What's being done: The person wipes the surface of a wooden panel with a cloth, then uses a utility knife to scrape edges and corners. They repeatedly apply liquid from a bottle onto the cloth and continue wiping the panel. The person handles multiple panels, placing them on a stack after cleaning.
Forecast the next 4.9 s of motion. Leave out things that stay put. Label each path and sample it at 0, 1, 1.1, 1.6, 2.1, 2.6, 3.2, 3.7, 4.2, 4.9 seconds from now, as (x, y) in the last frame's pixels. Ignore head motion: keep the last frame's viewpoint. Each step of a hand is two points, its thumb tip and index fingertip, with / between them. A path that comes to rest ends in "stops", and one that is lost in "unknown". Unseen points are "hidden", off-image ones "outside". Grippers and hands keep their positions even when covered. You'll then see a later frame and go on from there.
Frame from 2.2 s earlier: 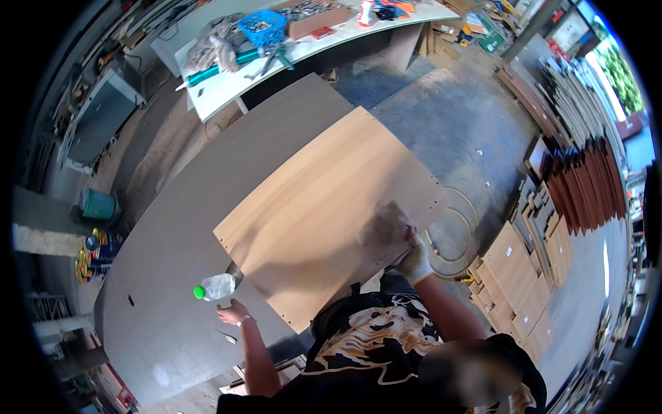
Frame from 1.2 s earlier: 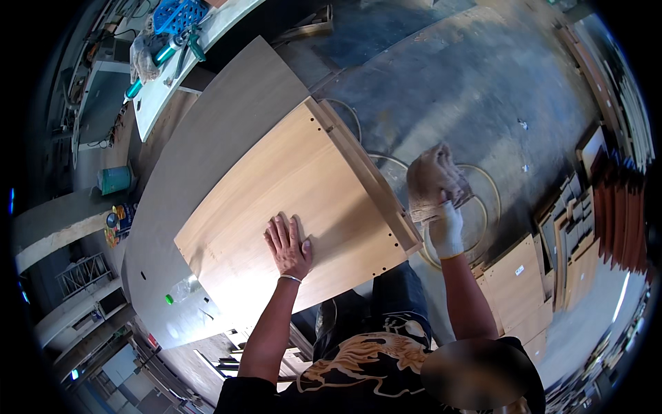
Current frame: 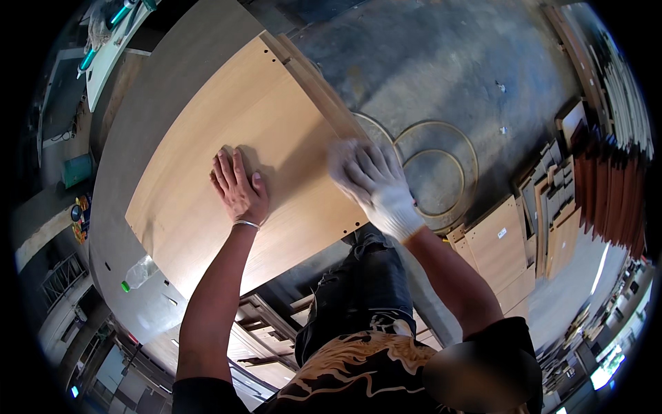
beige wiping cloth: (357, 168) (379, 199) (342, 147) (414, 253) (359, 169) (378, 199) (375, 183) (385, 193) (332, 166) (373, 202)
right hand: (358, 189)/(351, 168) (372, 218)/(364, 198) (344, 171)/(339, 146) (417, 251)/(414, 241) (344, 212)/(345, 174) (359, 216)/(368, 184) (361, 215)/(373, 183) (366, 214)/(377, 183) (317, 196)/(313, 162) (339, 238)/(351, 208)

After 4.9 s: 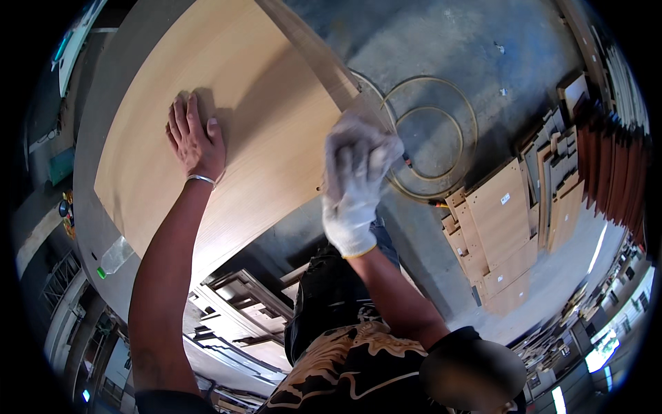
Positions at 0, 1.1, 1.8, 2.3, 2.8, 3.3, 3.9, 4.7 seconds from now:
beige wiping cloth: (360, 148) (296, 65) (276, 41) outside outside outside outside (211, 8)
light wooden panel with drilled holes: (222, 135) (222, 135) (186, 117) (178, 101) (142, 88) stops
left hand: (211, 116)/(194, 90) (221, 128)/(198, 97) (234, 136)/(205, 105) (233, 136)/(202, 109) (242, 140)/(212, 112) (245, 141)/(214, 113) (254, 144)/(219, 114) (242, 140)/(212, 115)
right hand: (321, 194)/(333, 155) (294, 96)/(283, 62) (277, 66)/(266, 34) outside (238, 12)/outside (229, 4)/outside outside (197, 37)/(190, 14)

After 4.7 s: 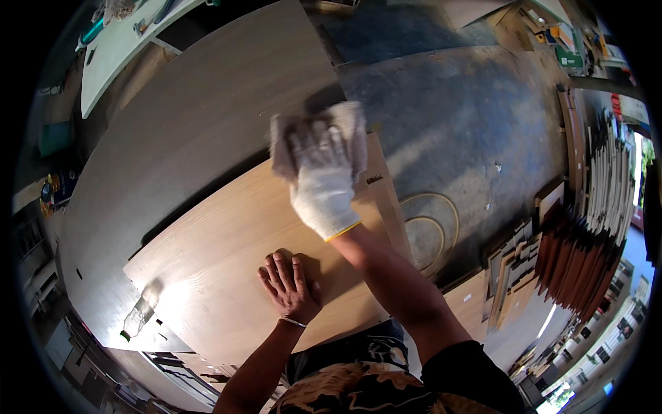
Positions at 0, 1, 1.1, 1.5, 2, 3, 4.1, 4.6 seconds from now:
beige wiping cloth: (318, 141) (372, 145) (356, 149) (313, 158) (329, 141) (212, 193) (135, 292) (132, 292)
clear plastic bottle with green cap: (138, 318) (138, 318) (138, 318) (138, 318) (138, 318) (138, 318) (121, 316) (135, 320)
light wooden panel with drilled holes: (264, 267) (285, 264) (286, 262) (273, 263) stops
left hand: (315, 280)/(294, 256) (197, 223)/(180, 210) (198, 222)/(180, 209) (205, 215)/(182, 206) (227, 210)/(198, 198) (174, 308)/(159, 314) (123, 317)/(117, 315) (140, 321)/(131, 318)
right hand: (294, 168)/(292, 134) (381, 163)/(383, 140) (360, 163)/(362, 137) (311, 175)/(299, 146) (328, 159)/(309, 135) (225, 195)/(220, 189) (128, 284)/(131, 278) (125, 282)/(127, 277)

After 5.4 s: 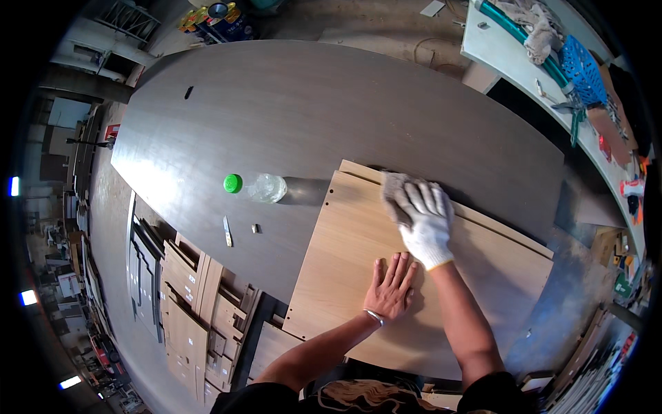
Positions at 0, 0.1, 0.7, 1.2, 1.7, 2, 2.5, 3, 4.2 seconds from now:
beige wiping cloth: (412, 197) (360, 176) (347, 169) (374, 183) (444, 209) (539, 250) (536, 248) (546, 254) (517, 236)
left hand: (410, 289)/(411, 261) (410, 292)/(414, 265) (409, 293)/(412, 264) (404, 290)/(404, 261) (398, 285)/(399, 257) (400, 284)/(400, 256) (396, 281)/(395, 253) (395, 283)/(395, 255) (400, 286)/(402, 258)
right hand: (401, 211)/(404, 189) (354, 190)/(354, 173) (346, 182)/(337, 168) (384, 199)/(379, 187) (446, 228)/(447, 213) (520, 251)/(529, 234) (526, 251)/(539, 235) (536, 256)/(547, 246) (506, 251)/(519, 230)

